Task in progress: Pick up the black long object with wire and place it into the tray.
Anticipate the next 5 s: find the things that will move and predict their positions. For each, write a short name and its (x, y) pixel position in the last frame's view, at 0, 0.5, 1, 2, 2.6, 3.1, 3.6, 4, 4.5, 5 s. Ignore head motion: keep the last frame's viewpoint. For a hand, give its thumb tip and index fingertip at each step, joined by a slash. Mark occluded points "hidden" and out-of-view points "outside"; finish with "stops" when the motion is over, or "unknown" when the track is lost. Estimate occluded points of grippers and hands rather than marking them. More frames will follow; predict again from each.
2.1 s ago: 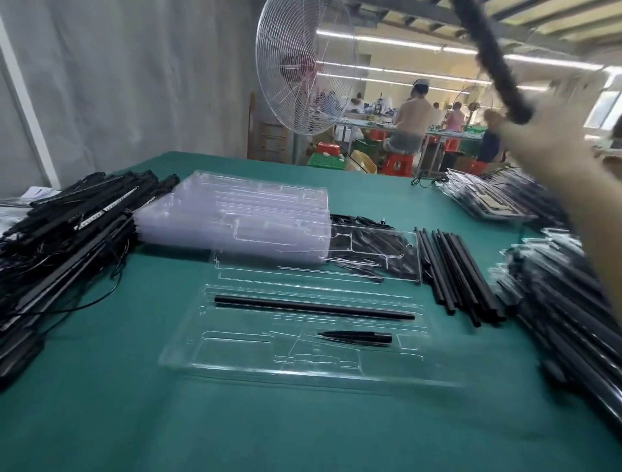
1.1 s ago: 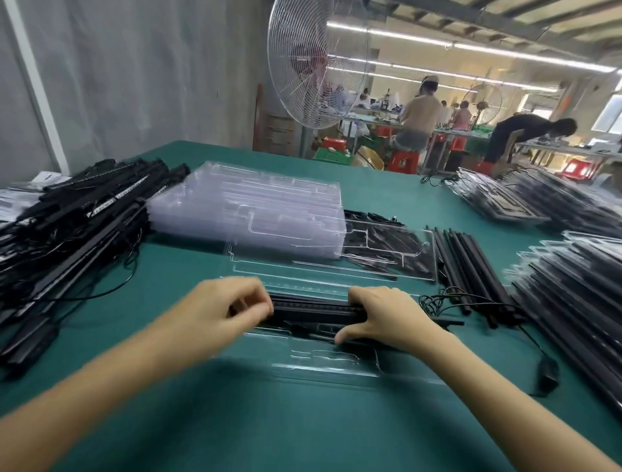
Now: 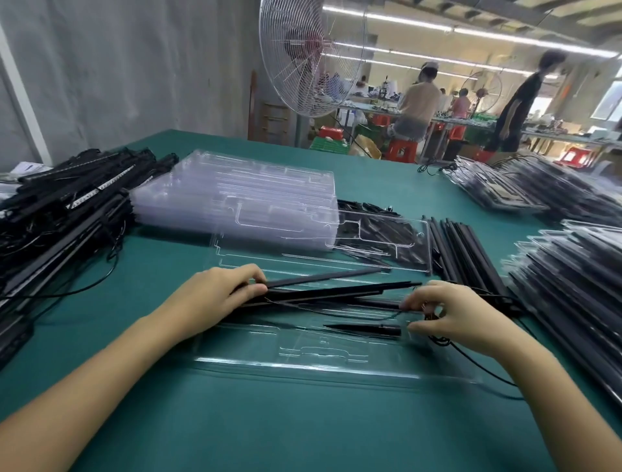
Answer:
black folding LED lamp with cable and inline controller: (311, 294) (316, 300) (316, 312) (316, 322) (316, 315) stops
left hand: (265, 287)/(263, 285) (278, 271)/(283, 276) (282, 280)/(272, 291) (266, 309)/(264, 302) (264, 311)/(266, 298) (263, 312)/(268, 294) (263, 313)/(270, 295) (262, 315)/(274, 294) (246, 312)/(267, 290) (247, 313)/(267, 291)
right hand: (405, 328)/(400, 313) (433, 272)/(439, 275) (428, 294)/(446, 295) (443, 304)/(441, 290) (413, 320)/(409, 315) (407, 324)/(408, 315) (406, 320)/(398, 300) (419, 297)/(409, 253) (372, 343)/(402, 239) (371, 343)/(359, 287)

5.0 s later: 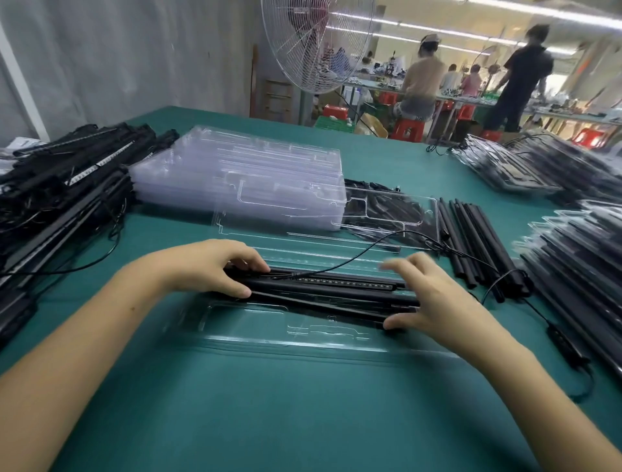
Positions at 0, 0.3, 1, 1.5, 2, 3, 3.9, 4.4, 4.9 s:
left hand: (252, 293)/(273, 270) (252, 294)/(274, 271) (251, 295)/(271, 271) (258, 275)/(270, 273) (258, 285)/(269, 273) (262, 292)/(266, 274) (278, 294)/(279, 274) stops
right hand: (378, 323)/(367, 267) (386, 318)/(390, 322) (419, 297)/(414, 294) (417, 298)/(412, 294) (448, 280)/(433, 279) (419, 297)/(417, 299) (385, 318)/(412, 296) (385, 317)/(413, 298) (422, 253)/(417, 226)

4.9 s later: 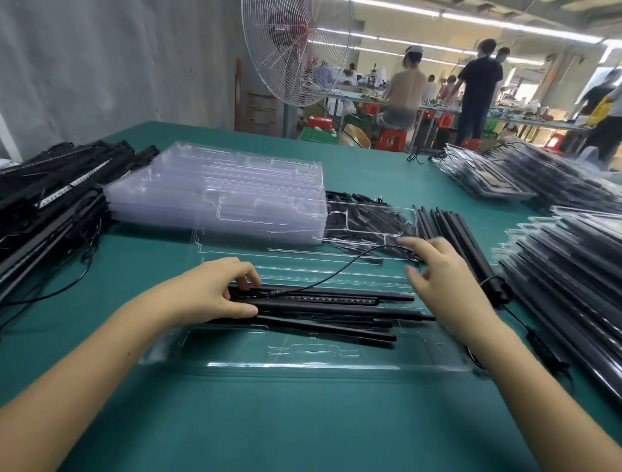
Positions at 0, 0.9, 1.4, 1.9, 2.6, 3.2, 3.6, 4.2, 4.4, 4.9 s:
left hand: (259, 309)/(265, 287) (262, 310)/(265, 287) (259, 309)/(265, 285) (236, 306)/(265, 279) (234, 303)/(279, 296) (235, 308)/(254, 283) (237, 306)/(266, 293) (227, 311)/(222, 289) stops
right hand: (403, 265)/(397, 238) (392, 299)/(390, 301) (383, 315)/(384, 310) (383, 311)/(388, 308) (392, 337)/(400, 351) (395, 340)/(412, 358) (401, 319)/(414, 341) (403, 267)/(402, 284) (406, 268)/(404, 284) (398, 303)/(405, 311)

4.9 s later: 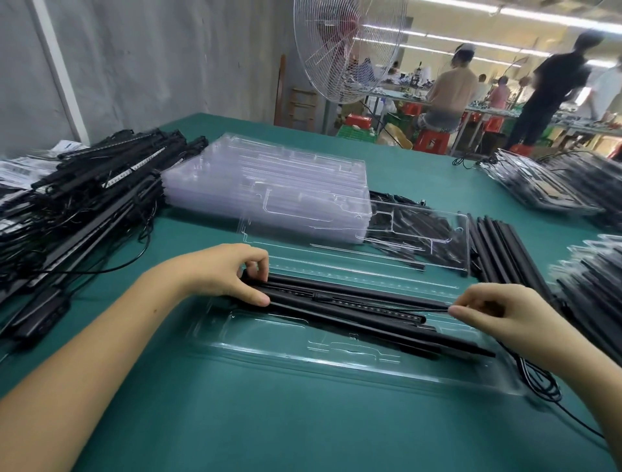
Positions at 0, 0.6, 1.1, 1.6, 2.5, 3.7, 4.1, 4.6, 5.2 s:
black folding LED lamp with cable and inline controller: (345, 313) (348, 299) (346, 282) (348, 264) (342, 299) (342, 304) (341, 310) stops
left hand: (270, 304)/(268, 280) (268, 270)/(268, 278) (253, 235)/(254, 253) (248, 228)/(252, 244) (254, 247)/(241, 256) (269, 290)/(262, 292) (273, 296)/(257, 291) (276, 295)/(278, 283) (274, 292)/(274, 280)
right hand: (446, 313)/(453, 322) (449, 269)/(441, 270) (453, 301)/(438, 297) (468, 287)/(457, 246) (470, 268)/(464, 264) (456, 305)/(455, 309) (456, 306)/(455, 312) (451, 312)/(451, 321) (464, 326)/(474, 330)

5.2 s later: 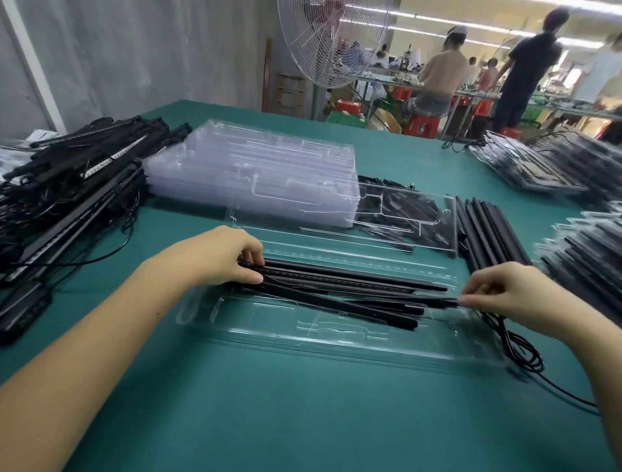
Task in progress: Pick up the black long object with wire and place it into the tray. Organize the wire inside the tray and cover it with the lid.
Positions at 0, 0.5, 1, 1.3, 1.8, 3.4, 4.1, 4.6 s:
black folding LED lamp with cable and inline controller: (328, 292) (325, 290) (313, 285) (317, 284) (310, 278) (329, 284) (323, 285) (317, 284)
left hand: (263, 278)/(264, 266) (257, 278)/(261, 268) (240, 271)/(248, 261) (241, 266)/(248, 252) (471, 256)/(470, 252) (412, 222)/(409, 228) (230, 290)/(222, 262) (224, 214)/(225, 186)
right hand: (452, 304)/(461, 307) (526, 290)/(493, 282) (501, 261)/(504, 262) (518, 230)/(503, 217) (482, 182)/(466, 161) (380, 303)/(376, 314) (461, 359)/(458, 379) (417, 287)/(414, 292)

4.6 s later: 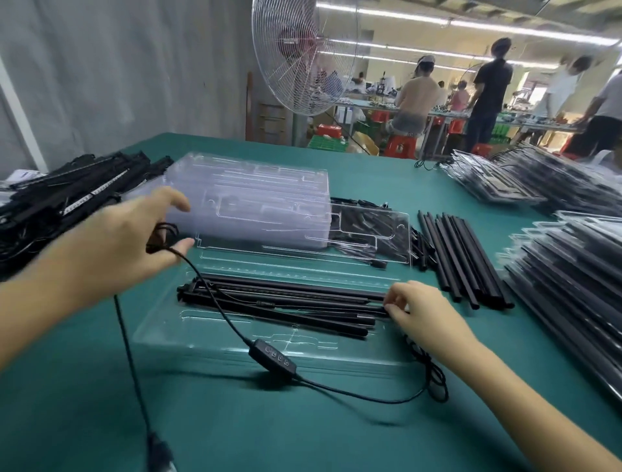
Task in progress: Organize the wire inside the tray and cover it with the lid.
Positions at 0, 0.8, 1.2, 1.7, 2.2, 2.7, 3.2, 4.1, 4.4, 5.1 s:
black folding LED lamp with cable and inline controller: (288, 305) (290, 307) (289, 304) (286, 307) (292, 305) (301, 308) (298, 305) stops
left hand: (195, 244)/(194, 218) (255, 376)/(266, 339) (270, 373)/(273, 349) (264, 383)/(269, 361) (265, 400)/(261, 379) (282, 348)/(273, 330) (291, 336)/(295, 330) (281, 343)/(286, 330) (286, 347)/(285, 337) (293, 352)/(291, 341)
right hand: (386, 302)/(384, 307) (383, 312)/(381, 313) (358, 319)/(372, 330) (351, 371)/(377, 365) (337, 386)/(340, 387) (349, 335)/(359, 342) (341, 341)/(331, 333) (302, 343)/(298, 331) (305, 342)/(299, 332) (302, 341)/(304, 334)

